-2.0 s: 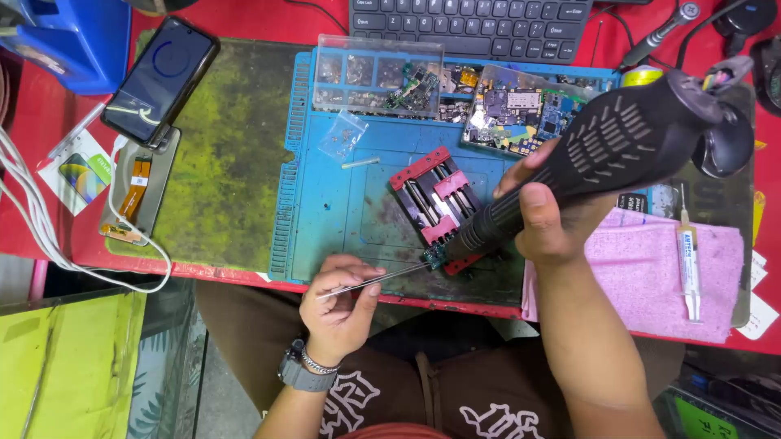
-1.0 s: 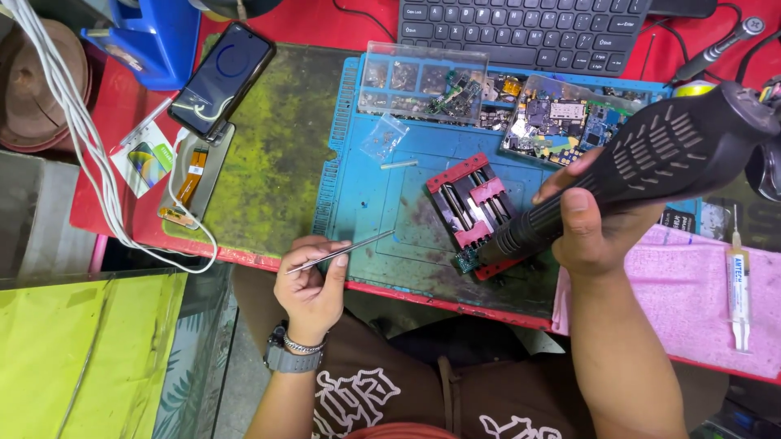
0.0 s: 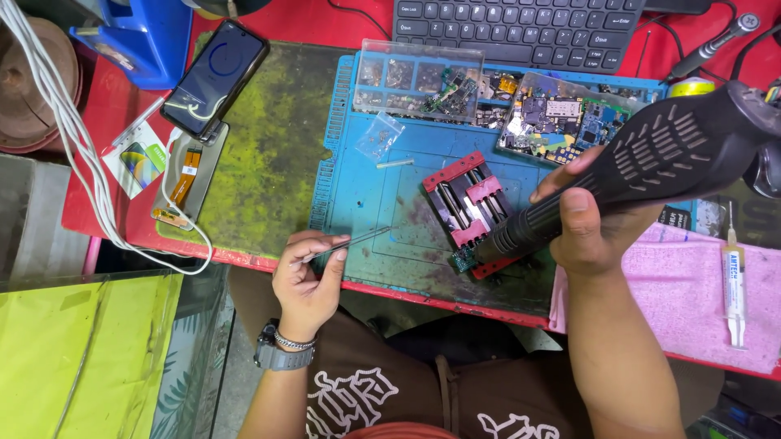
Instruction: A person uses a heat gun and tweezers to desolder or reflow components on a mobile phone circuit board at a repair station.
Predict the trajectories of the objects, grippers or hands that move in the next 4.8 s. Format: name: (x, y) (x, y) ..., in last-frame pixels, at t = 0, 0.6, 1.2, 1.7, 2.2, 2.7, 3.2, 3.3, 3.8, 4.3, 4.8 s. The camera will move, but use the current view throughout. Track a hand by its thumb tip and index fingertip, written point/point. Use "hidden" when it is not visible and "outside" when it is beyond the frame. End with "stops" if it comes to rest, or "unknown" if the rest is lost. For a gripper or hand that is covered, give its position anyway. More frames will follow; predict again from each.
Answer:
black heat gun: (637, 163) (637, 163) (644, 165) (646, 175) (645, 182) (637, 183) (637, 184) (640, 184) (631, 184) (625, 189) (619, 205)
metal tweezers: (340, 245) (323, 256) (403, 276) (413, 268) stops
left hand: (338, 250)/(327, 248) (323, 262)/(308, 261) (407, 279)/(394, 276) (416, 271)/(404, 266) (414, 272)/(403, 267) (416, 271)/(406, 268) (419, 271)/(408, 268) (419, 271)/(408, 268) (419, 272)/(407, 270) (409, 275)/(396, 270) (411, 273)/(400, 268)
right hand: (573, 192)/(599, 161) (570, 191)/(585, 165) (583, 191)/(655, 137) (578, 199)/(643, 148) (576, 204)/(629, 157) (570, 206)/(619, 159) (569, 206)/(611, 163) (571, 205)/(610, 167) (565, 207)/(598, 170) (558, 212)/(595, 173) (548, 226)/(578, 190)

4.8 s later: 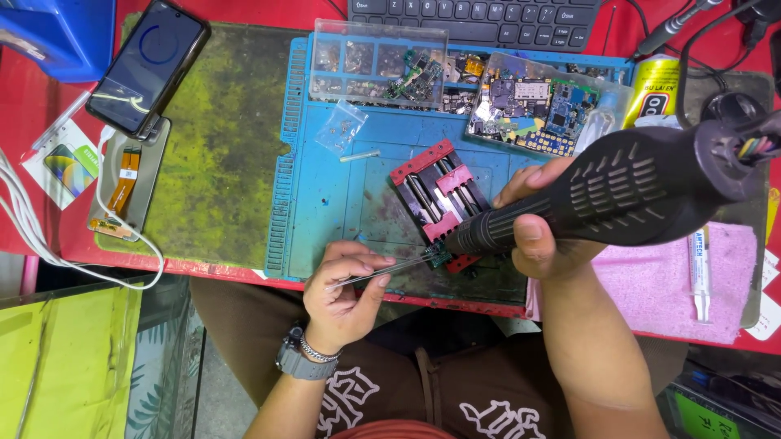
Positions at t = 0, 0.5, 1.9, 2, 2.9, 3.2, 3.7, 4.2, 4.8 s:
black heat gun: (594, 194) (596, 195) (601, 183) (599, 183) (605, 182) (607, 182) (606, 181) (605, 180) (612, 174)
right hand: (522, 219)/(552, 179) (529, 219)/(547, 182) (527, 207)/(595, 145) (525, 210)/(541, 174) (531, 209)/(576, 157) (535, 211)/(559, 167) (533, 205)/(579, 152) (533, 204)/(594, 146) (539, 203)/(572, 160)

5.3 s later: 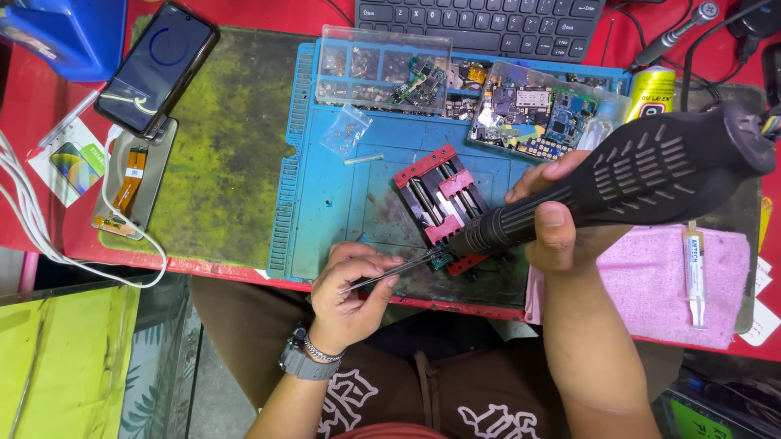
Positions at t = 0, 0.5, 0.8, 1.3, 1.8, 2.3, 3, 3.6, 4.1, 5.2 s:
right hand: (547, 202)/(588, 164) (546, 204)/(570, 174) (541, 208)/(566, 175) (539, 205)/(554, 177) (540, 208)/(568, 172) (540, 205)/(559, 174) (541, 206)/(569, 172) (540, 204)/(560, 169) (539, 204)/(573, 165) (535, 210)/(546, 178)

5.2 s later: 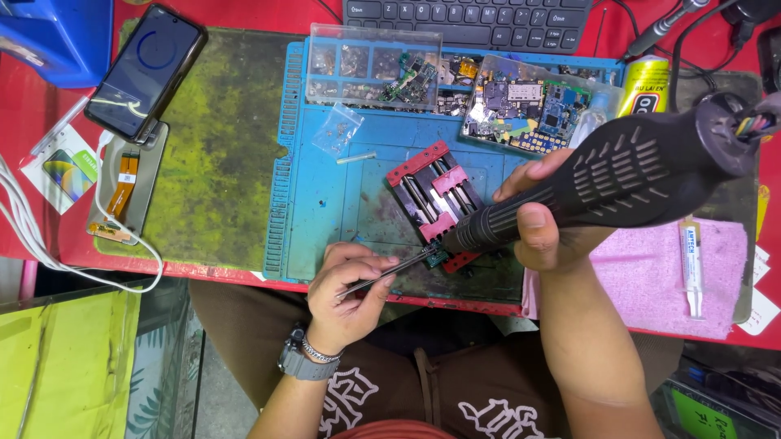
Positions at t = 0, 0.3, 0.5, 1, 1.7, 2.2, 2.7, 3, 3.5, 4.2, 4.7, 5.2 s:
black heat gun: (596, 180) (594, 179) (594, 179) (598, 178) (626, 167) (617, 162) (624, 161) (634, 156) (613, 155) (607, 156) (605, 157) (600, 158)
metal tweezers: (386, 273) (386, 272) (385, 273) (386, 273) (362, 273) (290, 266) (291, 265) (324, 298) (385, 276) (389, 275) stops
left hand: (391, 275)/(378, 275) (391, 275)/(379, 275) (391, 275)/(379, 274) (391, 275)/(379, 274) (361, 276)/(347, 276) (292, 269)/(275, 272) (292, 271)/(277, 271) (346, 295)/(332, 293) (390, 277)/(379, 274) (393, 275)/(381, 277) stops
right hand: (527, 206)/(539, 173) (528, 204)/(552, 169) (526, 204)/(550, 166) (530, 202)/(551, 169) (585, 170)/(583, 148) (578, 170)/(578, 150) (583, 169)/(587, 148) (588, 165)/(595, 147) (556, 180)/(625, 121) (549, 180)/(600, 129) (546, 180)/(611, 123) (545, 182)/(592, 132)

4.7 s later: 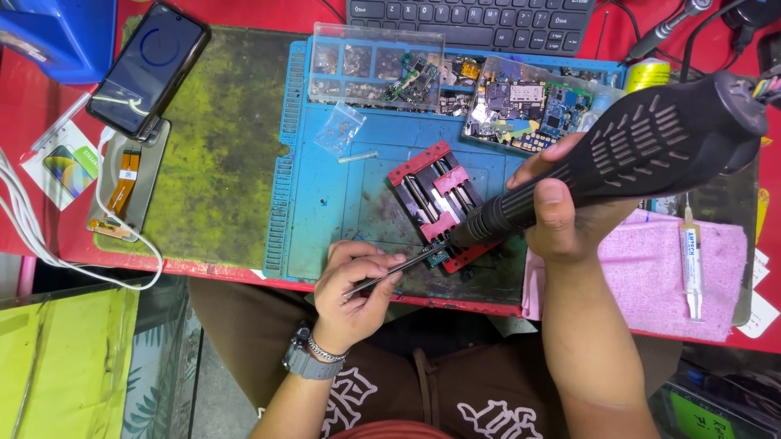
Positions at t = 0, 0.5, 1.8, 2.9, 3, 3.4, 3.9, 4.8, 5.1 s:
right hand: (548, 179)/(613, 122) (546, 181)/(594, 131) (548, 181)/(603, 130) (546, 182)/(552, 156) (550, 181)/(603, 131) (546, 184)/(552, 158) (545, 183)/(568, 151) (549, 182)/(575, 145) (547, 182)/(553, 158)

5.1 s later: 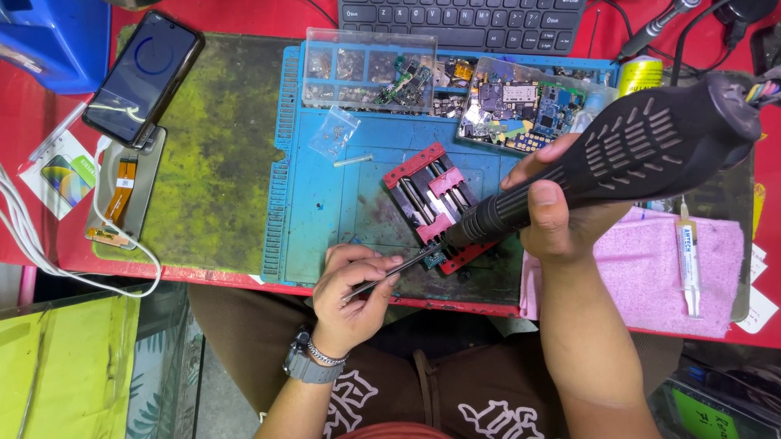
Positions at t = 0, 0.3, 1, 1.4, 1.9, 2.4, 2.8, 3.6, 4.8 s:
black heat gun: (600, 157) (598, 156) (593, 158) (592, 156) (605, 156) (617, 155) (618, 152) (615, 151) (601, 151)
metal tweezers: (389, 272) (391, 272) (390, 272) (391, 272) (391, 272) (318, 279) (292, 244) (296, 237) (390, 279)
left hand: (394, 274)/(384, 275) (394, 274)/(384, 276) (396, 273)/(384, 275) (396, 273)/(384, 275) (395, 273)/(385, 275) (338, 274)/(325, 272) (293, 249)/(280, 251) (298, 243)/(283, 242) (395, 279)/(383, 280)
right hand: (539, 182)/(545, 157) (538, 183)/(556, 153) (536, 183)/(574, 139) (538, 181)/(596, 126) (546, 180)/(601, 125) (591, 159)/(590, 140) (578, 157)/(578, 140) (575, 159)/(577, 141) (544, 173)/(591, 119)

